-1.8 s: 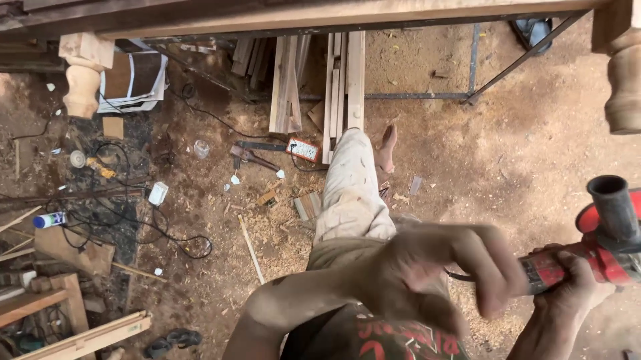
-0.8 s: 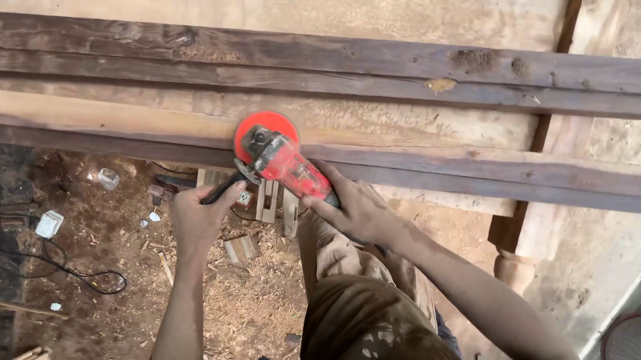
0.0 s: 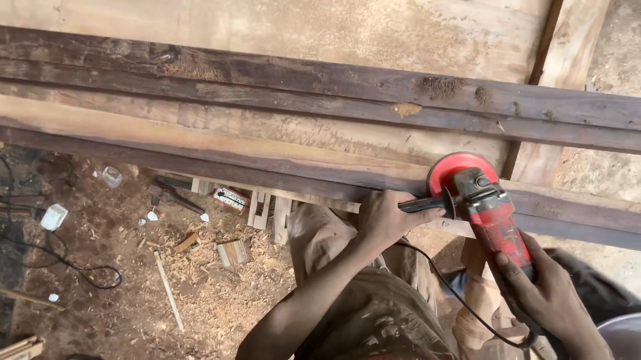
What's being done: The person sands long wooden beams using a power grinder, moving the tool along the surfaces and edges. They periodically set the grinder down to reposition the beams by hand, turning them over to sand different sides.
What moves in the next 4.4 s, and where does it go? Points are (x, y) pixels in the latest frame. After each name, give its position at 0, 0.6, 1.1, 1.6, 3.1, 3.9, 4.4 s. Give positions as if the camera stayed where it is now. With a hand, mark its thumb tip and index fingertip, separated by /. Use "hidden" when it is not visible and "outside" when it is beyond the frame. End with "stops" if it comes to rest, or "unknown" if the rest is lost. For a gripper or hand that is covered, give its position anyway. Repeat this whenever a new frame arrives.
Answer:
red angle grinder: (487, 215) (275, 206) (430, 193) outside outside (550, 159) (507, 188)
left hand: (437, 212)/(411, 215) (238, 226)/(238, 217) (365, 200)/(357, 196) outside/(612, 230) outside/(629, 237) (508, 150)/(474, 146) (425, 186)/(418, 192)
right hand: (495, 254)/(509, 226) (303, 247)/(322, 201) (482, 250)/(487, 192) outside outside (569, 220)/(579, 184) (593, 255)/(585, 200)

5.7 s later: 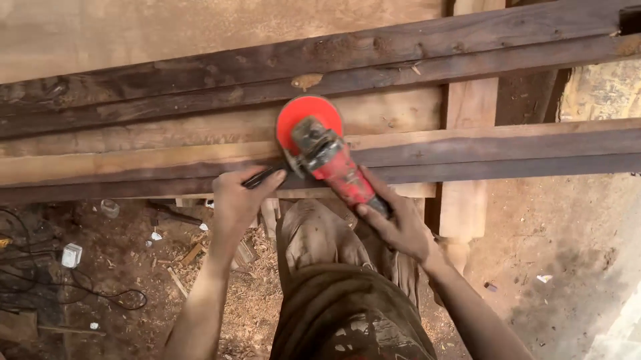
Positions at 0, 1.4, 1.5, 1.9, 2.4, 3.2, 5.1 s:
red angle grinder: (330, 163) outside (616, 198) (602, 174) outside (492, 173) (118, 326)
left hand: (285, 180)/(280, 178) (631, 193)/(579, 192) (568, 191)/(531, 192) (534, 169)/(513, 178) outside/(632, 197) (446, 173)/(428, 169) (108, 344)/(122, 328)
right hand: (367, 210)/(373, 170) outside outside outside outside (527, 216)/(527, 178) unknown

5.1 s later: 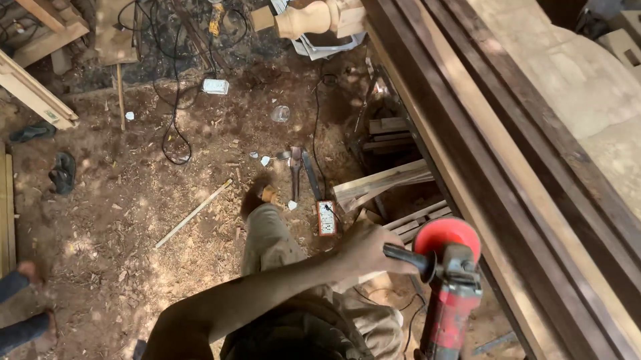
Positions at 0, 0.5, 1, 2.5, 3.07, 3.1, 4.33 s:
red angle grinder: (453, 292) (362, 36) (363, 28) (368, 68) (484, 229) (490, 237) outside
left hand: (414, 276)/(398, 265) (330, 22)/(323, 28) (340, 13)/(331, 20) (351, 47)/(341, 55) (459, 190)/(443, 189) (464, 198)/(447, 196) outside

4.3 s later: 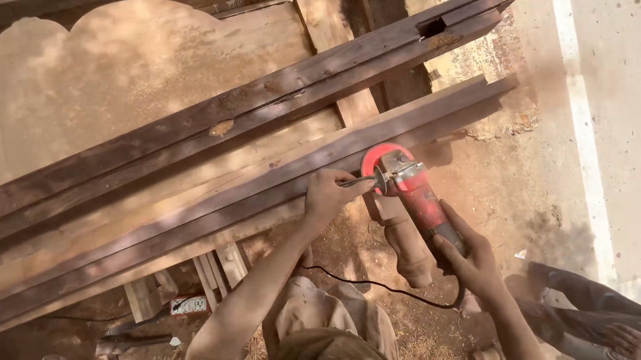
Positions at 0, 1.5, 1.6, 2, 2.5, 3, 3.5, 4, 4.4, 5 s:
red angle grinder: (413, 195) hidden (502, 244) (470, 240) (413, 220) (387, 214) (214, 205) (148, 221) (228, 178) (140, 229)
long dark wooden beam with pale edge: (200, 218) (195, 205) (196, 197) (210, 198) (185, 205) (157, 190) (164, 203) stops
left hand: (372, 184)/(360, 187) (197, 221)/(208, 217) (191, 213)/(203, 210) (186, 200)/(195, 202) (162, 212)/(177, 222) (166, 210)/(172, 210) (181, 241)/(177, 248) (120, 247)/(132, 264) (192, 200)/(194, 216) (108, 257)/(116, 261)

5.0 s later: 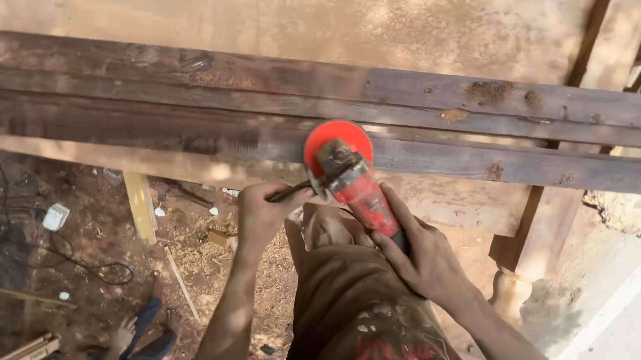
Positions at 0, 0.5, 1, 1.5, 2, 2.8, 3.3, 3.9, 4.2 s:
red angle grinder: (358, 188) (500, 207) (484, 212) outside (371, 162) (638, 278) (619, 239) (575, 236) outside
left hand: (306, 191)/(300, 191) (443, 194)/(422, 190) (421, 210)/(411, 207) outside/(616, 254) (323, 165)/(305, 170) (603, 251)/(562, 244) (583, 224)/(544, 212) (506, 211)/(489, 212) outside/(622, 243)
right hand: (377, 236)/(389, 181) (506, 249)/(520, 209) (507, 276)/(521, 224) outside (408, 213)/(409, 164) outside (637, 301)/(629, 262) (616, 316)/(614, 276) outside

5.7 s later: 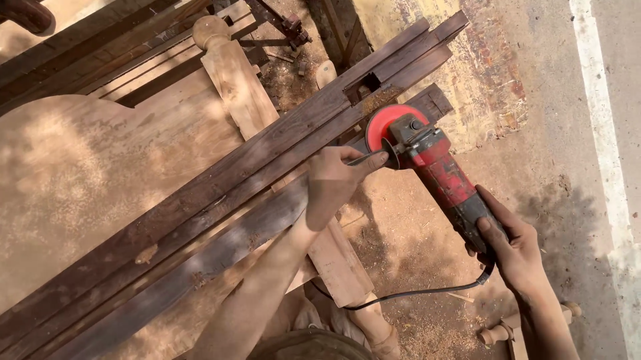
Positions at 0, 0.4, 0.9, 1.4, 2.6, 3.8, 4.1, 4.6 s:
red angle grinder: (434, 168) (461, 184) (383, 191) outside outside outside outside outside
left hand: (390, 159)/(372, 170) (421, 161)/(394, 167) (337, 183)/(319, 195) outside outside outside outside outside
right hand: (482, 226)/(481, 194) (501, 232)/(499, 201) (424, 239)/(422, 207) outside/(165, 335) outside unknown

